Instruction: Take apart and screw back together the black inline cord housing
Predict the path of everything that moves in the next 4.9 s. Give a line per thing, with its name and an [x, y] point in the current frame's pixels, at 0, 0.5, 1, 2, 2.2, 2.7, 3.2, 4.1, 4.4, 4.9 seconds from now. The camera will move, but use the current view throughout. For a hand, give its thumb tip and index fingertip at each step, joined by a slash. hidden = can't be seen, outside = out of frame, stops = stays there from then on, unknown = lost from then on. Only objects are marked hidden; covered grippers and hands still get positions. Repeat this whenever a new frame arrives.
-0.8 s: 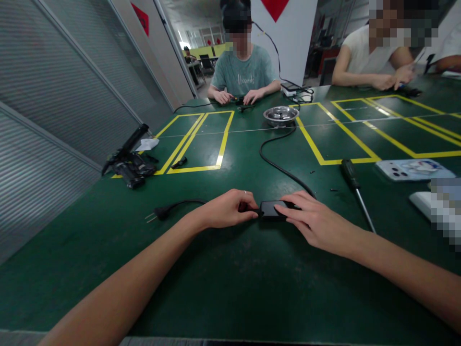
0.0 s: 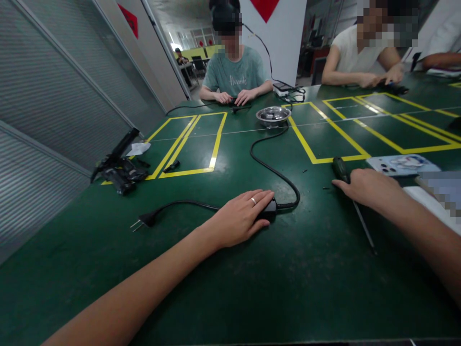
green-handled screwdriver: [349, 187] [342, 165] [366, 155] [351, 169] [350, 169] [347, 171] [347, 171] [349, 171] stops
small black screw: [305, 171] [305, 171] [301, 174] [274, 193] [274, 195] stops
left hand: [269, 222]/[277, 195] [266, 217]/[273, 204] [266, 218]/[274, 203] [266, 218]/[274, 204] [266, 219]/[275, 202] [266, 219]/[274, 202] [266, 218]/[274, 202] [267, 218]/[278, 198] [266, 218]/[278, 199] [269, 219]/[273, 203]
right hand: [333, 178]/[352, 185] [342, 149]/[333, 157] [354, 153]/[371, 141] [351, 163]/[354, 157] [350, 164]/[351, 159] [347, 166]/[350, 161] [346, 164]/[349, 162] [348, 164]/[354, 159] [350, 164]/[358, 160] [350, 165]/[358, 159]

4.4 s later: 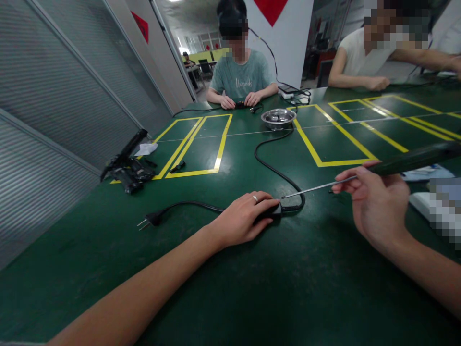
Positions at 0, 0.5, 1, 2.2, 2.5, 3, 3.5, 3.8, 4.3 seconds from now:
black power cord with inline circuit board: [267, 211] [267, 211] [267, 211] [274, 209] [278, 209] [282, 210] stops
green-handled screwdriver: [359, 176] [359, 175] [350, 173] [394, 163] [397, 160] [345, 183] stops
small black screw: [331, 192] [331, 192] [331, 192] [331, 193] [309, 192] [268, 208] [270, 206] [268, 209] [271, 209]
left hand: [271, 221]/[282, 202] [273, 222]/[277, 205] [271, 220]/[277, 206] [264, 220]/[268, 205] [266, 220]/[272, 204] [263, 206]/[270, 210] [263, 205]/[271, 209] [265, 208]/[271, 211] [268, 213]/[269, 214]
right hand: [357, 168]/[366, 165] [358, 170]/[366, 164] [357, 165]/[350, 162] [409, 140]/[390, 157] [427, 136]/[398, 149] [356, 172]/[342, 174] [355, 173]/[342, 175] [354, 175]/[339, 177] [357, 172]/[341, 176]

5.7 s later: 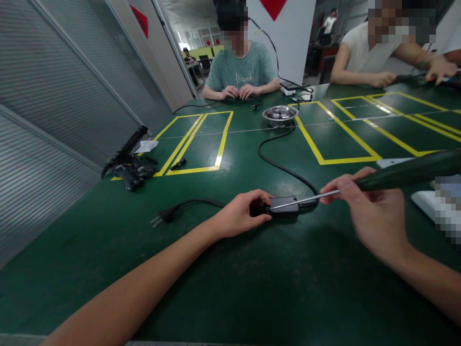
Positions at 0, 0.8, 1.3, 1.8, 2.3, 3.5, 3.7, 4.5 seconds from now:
black housing top cover: [283, 205] [283, 205] [283, 205] [286, 206] [224, 176] [292, 199] [308, 178] [330, 178]
black housing bottom shell: [284, 214] [284, 214] [284, 214] [287, 216] [225, 184] stops
black power cord with inline circuit board: [283, 208] [283, 208] [283, 208] [284, 209] [223, 179] [223, 179] [225, 177] [222, 175]
green-handled screwdriver: [349, 188] [341, 182] [338, 179] [348, 172] [341, 186] [355, 184] stops
left hand: [270, 219]/[271, 206] [270, 219]/[271, 207] [266, 207]/[271, 208] [281, 220]/[287, 201] [225, 186]/[229, 172] [275, 217]/[276, 193] [234, 180]/[227, 171] [227, 177]/[222, 171]
right hand: [337, 181]/[336, 185] [347, 175]/[341, 174] [345, 174]/[343, 167] [343, 158]/[336, 162] [330, 178]/[330, 180] [301, 208]/[296, 191] [318, 184]/[314, 171] [338, 164]/[322, 163]

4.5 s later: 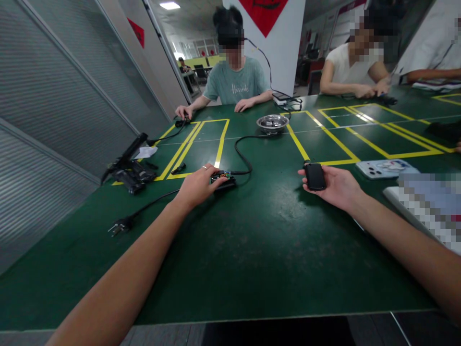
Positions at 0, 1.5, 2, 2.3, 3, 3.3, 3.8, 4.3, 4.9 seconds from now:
black housing top cover: [315, 177] [302, 170] [302, 170] [302, 170] [302, 170] [302, 170] [302, 170] [300, 170] [304, 179]
black housing bottom shell: [225, 185] [224, 185] [264, 208] [271, 208] [269, 213] [269, 213] [267, 213] stops
black power cord with inline circuit board: [221, 177] [217, 169] [236, 181] [250, 191] [267, 207] [268, 207] [266, 207] [266, 206] [262, 207]
left hand: [225, 179]/[220, 173] [221, 174]/[217, 166] [240, 185]/[234, 176] [254, 197]/[248, 185] [264, 219]/[268, 199] [262, 216]/[267, 202] [258, 217]/[264, 195] [249, 208]/[248, 209] [246, 208]/[246, 209]
right hand: [321, 165]/[308, 164] [232, 194]/[225, 181] [278, 216]/[275, 209] [285, 218]/[281, 212] [288, 208]/[280, 202] [289, 207]/[282, 203] [288, 208]/[281, 204] [303, 183]/[302, 167] [307, 184]/[305, 172]

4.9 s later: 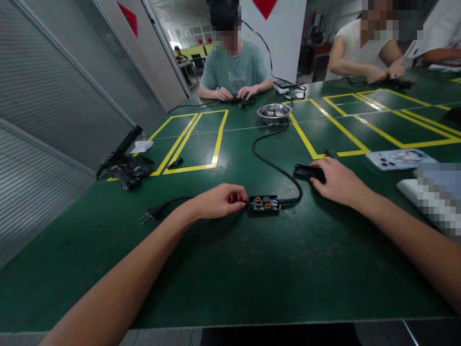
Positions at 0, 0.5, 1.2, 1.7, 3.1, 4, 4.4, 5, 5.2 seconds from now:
black housing top cover: [308, 173] [312, 163] [289, 187] [273, 193] [273, 201] stops
green-handled screwdriver: [343, 173] [343, 173] [343, 173] [343, 173] [343, 173] [342, 174] [348, 158] [358, 148] [358, 147]
left hand: [246, 205]/[246, 206] [248, 202]/[252, 200] [249, 203]/[252, 200] [245, 206]/[253, 201] [279, 225]/[281, 190] [279, 217]/[281, 188] [275, 215]/[280, 199] stops
right hand: [312, 178]/[310, 166] [315, 168]/[318, 155] [295, 196]/[289, 171] [283, 205]/[269, 179] [329, 158]/[332, 153] [329, 163]/[331, 168] [348, 138]/[350, 140] [356, 141]/[363, 136] [356, 141]/[362, 136]

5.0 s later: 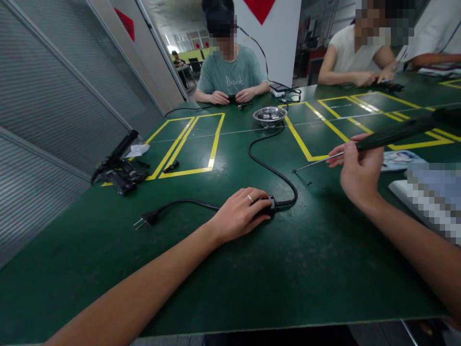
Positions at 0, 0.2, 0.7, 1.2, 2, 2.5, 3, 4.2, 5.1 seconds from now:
black housing top cover: [268, 204] [268, 204] [268, 204] [268, 204] [268, 204] [268, 204] [268, 204] [258, 203] [269, 200]
black housing bottom shell: [269, 211] [269, 211] [269, 211] [269, 211] [269, 211] [269, 211] [269, 211] [258, 213] [269, 209]
green-handled screwdriver: [349, 151] [349, 150] [344, 154] [327, 162] [327, 163] [331, 162] [329, 162] [376, 149] [307, 177]
left hand: [268, 216]/[274, 204] [268, 217]/[274, 203] [268, 216]/[274, 202] [268, 217]/[273, 202] [269, 217]/[274, 195] [269, 216]/[273, 200] [268, 215]/[272, 202] [248, 209]/[252, 200] [252, 198]/[259, 201]
right hand: [348, 144]/[355, 139] [348, 144]/[354, 139] [348, 145]/[346, 148] [330, 152]/[327, 157] [332, 151]/[327, 155] [335, 151]/[331, 156] [331, 149]/[328, 153] [386, 137]/[387, 139] [322, 166]/[317, 171]

